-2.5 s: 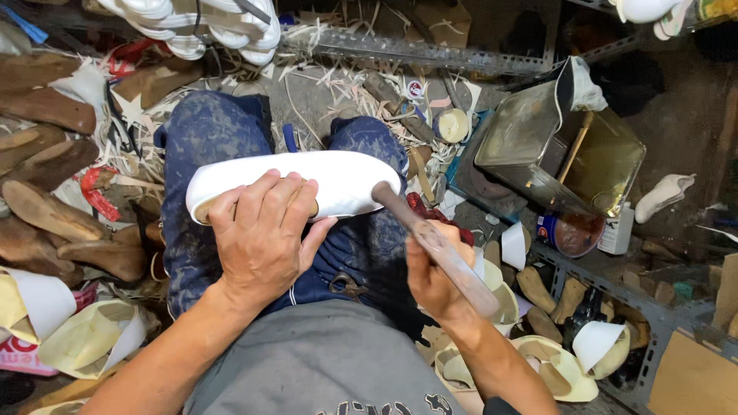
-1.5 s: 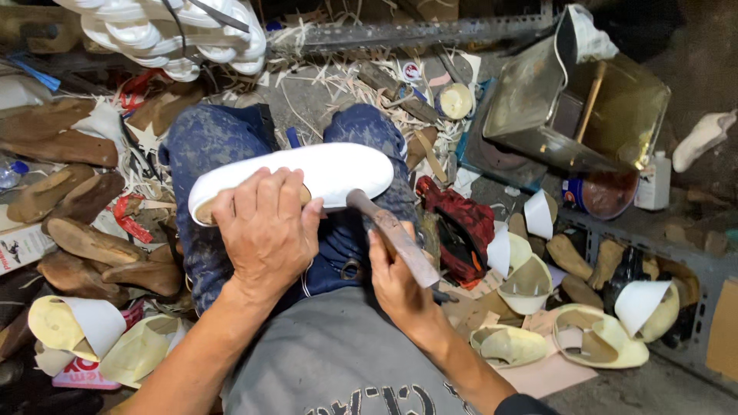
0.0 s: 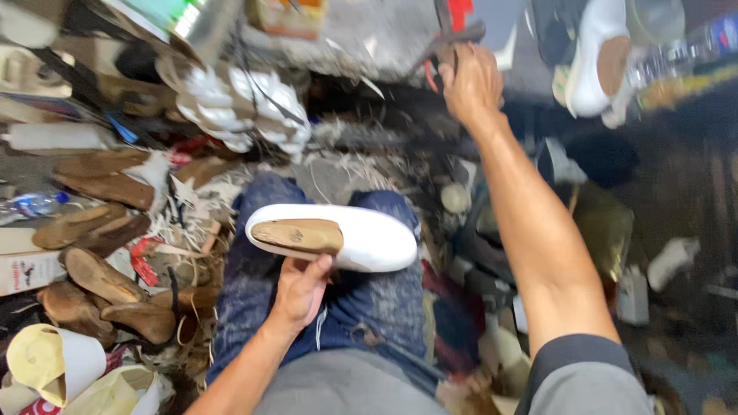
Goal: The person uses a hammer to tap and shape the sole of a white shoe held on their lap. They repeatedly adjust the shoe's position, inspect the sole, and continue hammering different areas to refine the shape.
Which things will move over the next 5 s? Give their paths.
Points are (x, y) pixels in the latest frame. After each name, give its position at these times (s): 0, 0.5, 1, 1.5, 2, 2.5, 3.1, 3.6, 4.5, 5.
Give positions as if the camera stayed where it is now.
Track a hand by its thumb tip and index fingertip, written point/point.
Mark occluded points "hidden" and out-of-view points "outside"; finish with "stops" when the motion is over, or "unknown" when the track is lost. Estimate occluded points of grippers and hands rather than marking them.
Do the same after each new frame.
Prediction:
white shoe on wooden last: (332, 236) (326, 243) (326, 240) (325, 238) (323, 237) (334, 254) (339, 261) stops
wooden-handled hammer: (450, 55) (427, 97) stops
left hand: (326, 259)/(324, 239) (295, 216)/(340, 211) (291, 216)/(340, 213) (292, 214)/(342, 213) (293, 214)/(341, 214) (337, 256)/(336, 251) (347, 266)/(342, 266) (343, 268)/(347, 275) (348, 270)/(350, 272) (346, 274)/(345, 269)
right hand: (444, 68)/(447, 69) (404, 170)/(411, 149) (402, 198)/(401, 191) (405, 199)/(403, 191) (364, 288)/(369, 258) (358, 312)/(358, 280) (357, 319)/(372, 278) (358, 327)/(360, 299) (353, 314)/(351, 305) (367, 323)/(380, 282)

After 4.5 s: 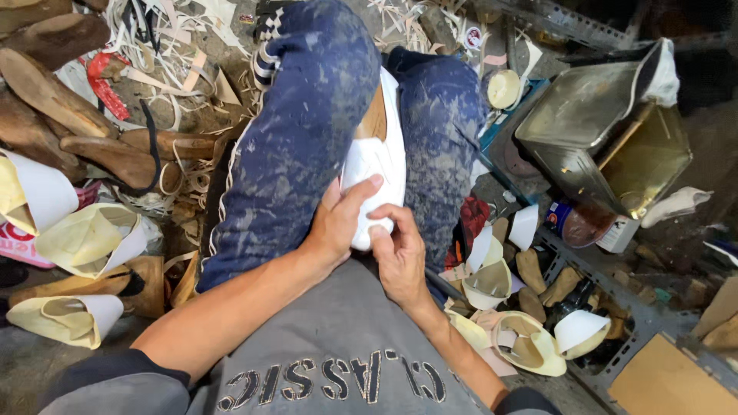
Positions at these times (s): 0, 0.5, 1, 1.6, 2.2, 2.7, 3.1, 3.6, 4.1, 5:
white shoe on wooden last: (376, 164) (376, 163) (379, 162) (379, 131) (401, 137) (386, 141) stops
wooden-handled hammer: outside outside outside outside outside outside (732, 91) (662, 163) (576, 153) (600, 147)
left hand: (387, 177)/(386, 178) (387, 183)/(381, 173) (385, 185)/(385, 182) (397, 187)/(353, 130) (391, 183)/(377, 113) (376, 177)/(383, 155) (382, 179)/(388, 160) (382, 184)/(386, 162) (388, 186)/(390, 163) (388, 184)/(390, 157)
right hand: (378, 227)/(376, 215) (392, 239)/(414, 193) (383, 235)/(412, 192) (456, 212)/(492, 159) outside (612, 75)/(584, 106) (547, 130)/(527, 106) (532, 168)/(521, 144) (499, 162)/(497, 134) (495, 154)/(486, 124)

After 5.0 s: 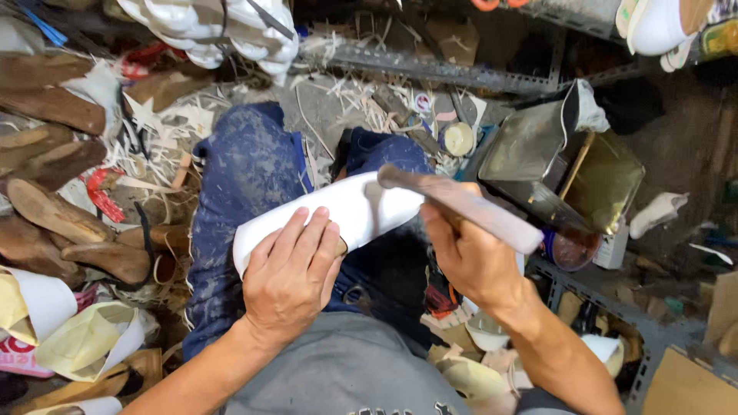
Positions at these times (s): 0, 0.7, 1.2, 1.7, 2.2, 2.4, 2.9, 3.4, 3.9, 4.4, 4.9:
white shoe on wooden last: (330, 213) (334, 218) (330, 220) (343, 219) (344, 220) (343, 216) (349, 213) (332, 215) (303, 203) (318, 193) (319, 198)
wooden-handled hammer: (461, 207) (482, 271) (455, 234) (518, 175) (491, 197) (564, 194) (496, 252) (539, 33) outside (524, 3) (524, 3)
metal pincers: (364, 300) (364, 300) (364, 300) (364, 300) (364, 300) (364, 300) (364, 300) (364, 300) (364, 300) (385, 294) (416, 284)
left hand: (341, 250)/(337, 226) (355, 247)/(332, 216) (357, 250)/(334, 221) (361, 257)/(344, 232) (360, 253)/(341, 226) (358, 250)/(340, 220) (364, 242)/(343, 214) (347, 279)/(344, 262) (254, 185)/(318, 151) (283, 168)/(336, 165) (269, 170)/(338, 168)
right hand: (422, 211)/(411, 188) (448, 262)/(439, 245) (424, 227)/(428, 220) (461, 194)/(438, 178) (470, 201)/(463, 178) (529, 199)/(525, 216) (471, 247)/(462, 252) (543, 54)/(551, 23) outside (400, 310)/(412, 300) (411, 281)/(396, 278)

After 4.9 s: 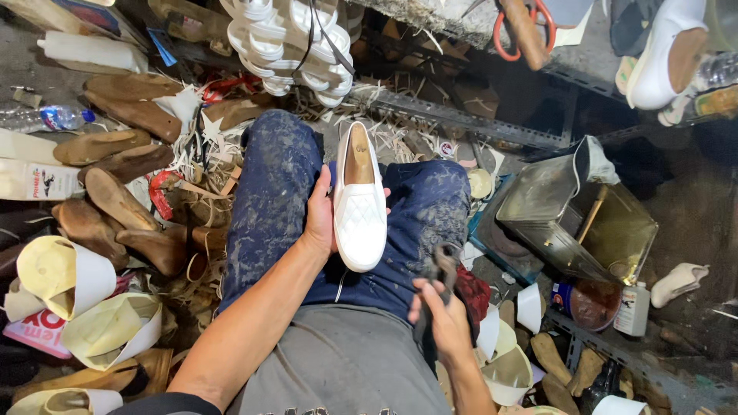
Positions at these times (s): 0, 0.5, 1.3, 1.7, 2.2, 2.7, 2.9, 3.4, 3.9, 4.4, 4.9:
white shoe on wooden last: (359, 198) (362, 194) (391, 203) (381, 214) (383, 214) (378, 210) (375, 217) (380, 217) (390, 226) (399, 230) (414, 201)
metal pincers: (438, 286) (441, 274) (464, 242) (437, 173) (452, 189) (430, 126) (400, 151) (436, 193) (455, 215) (460, 281) (446, 283)
left hand: (322, 168)/(377, 176) (328, 166)/(370, 173) (378, 246)/(356, 177) (384, 215)/(363, 180) (352, 198)/(353, 198) (386, 165)/(381, 154) (377, 161)/(371, 168) (359, 208)/(353, 178) (409, 217)/(394, 158) (411, 270)/(396, 186) (422, 235)/(419, 150)
right hand: (434, 286)/(418, 285) (431, 274)/(418, 277) (432, 256)/(437, 248) (391, 202)/(422, 192) (420, 211)/(432, 199) (403, 157)/(418, 141) (403, 153)/(407, 143) (399, 213)/(419, 205) (420, 236)/(428, 226) (446, 300)/(426, 297) (446, 316)/(410, 287)

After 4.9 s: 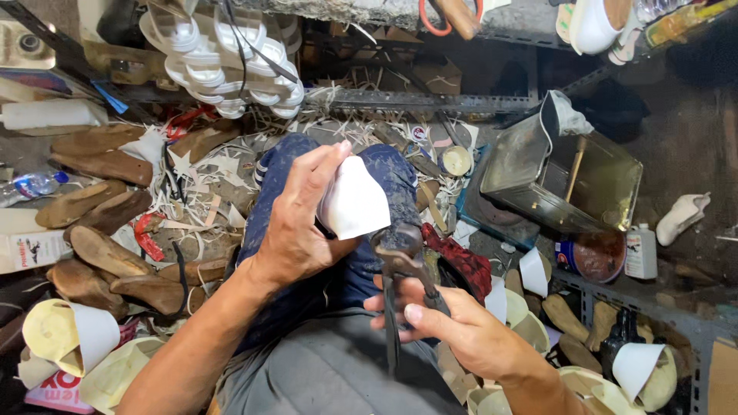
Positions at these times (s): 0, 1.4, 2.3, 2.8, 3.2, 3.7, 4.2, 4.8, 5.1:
white shoe on wooden last: (352, 202) (340, 204) (357, 207) (341, 194) (341, 197) (332, 196) (380, 187) (348, 189) (351, 194)
metal pincers: (402, 274) (408, 286) (399, 255) (378, 229) (375, 241) (359, 241) (402, 294) stops
white shoe on wooden last: (600, 23) (600, 23) (600, 23) (600, 23) (600, 23) (600, 23) outside (624, 59) (645, 233)
left hand: (369, 232)/(344, 151) (366, 248)/(316, 157) (372, 156)/(374, 145) (350, 141)/(354, 128) (342, 159)/(337, 139) (338, 197)/(312, 155) (410, 208)/(393, 152) (411, 214)/(408, 157) (422, 225)/(426, 170)
right hand: (408, 307)/(376, 285) (409, 307)/(403, 293) (398, 280)/(392, 294) (379, 250)/(377, 256) (377, 251)/(378, 272) (373, 260)/(372, 258) (608, 25)/(645, 13) (663, 99)/(636, 104) (643, 228)/(594, 188)

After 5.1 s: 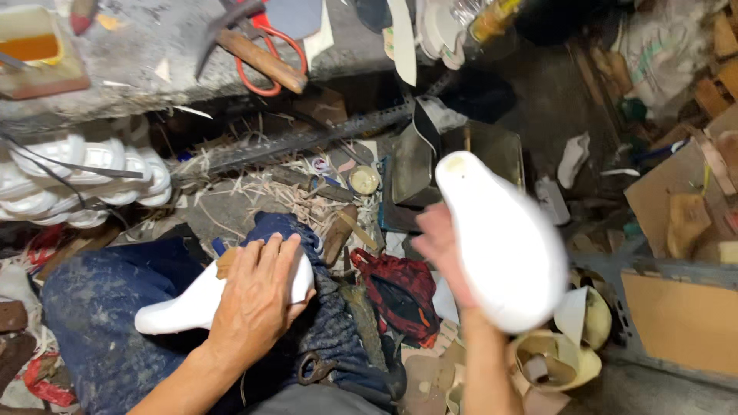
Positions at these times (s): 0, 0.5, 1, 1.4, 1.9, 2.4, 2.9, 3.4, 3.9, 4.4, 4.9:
white shoe on wooden last: (221, 294) (219, 295) (218, 291) (214, 293) (215, 299) (209, 303) (205, 298) (212, 290) (205, 296) (208, 285) (226, 322)
white shoe on wooden last: (503, 242) (414, 309) (394, 343) (390, 342) (399, 314) (400, 252) (407, 261) (395, 317) (410, 289) (402, 240) (356, 12)
left hand: (314, 292)/(296, 238) (306, 297)/(288, 246) (303, 297)/(285, 248) (305, 312)/(281, 243) (294, 313)/(280, 270) (271, 300)/(273, 298) (278, 300)/(250, 277) (303, 292)/(261, 235) (288, 294)/(270, 254) (293, 290)/(269, 253) (225, 272)/(216, 249)
right hand: (508, 227)/(462, 198) (418, 289)/(378, 292) (396, 320)/(389, 306) (393, 318)/(386, 299) (387, 298)/(378, 288) (358, 260)/(356, 261) (367, 263)/(363, 259) (385, 291)/(384, 297) (385, 276)/(379, 260) (361, 240)/(351, 235) outside

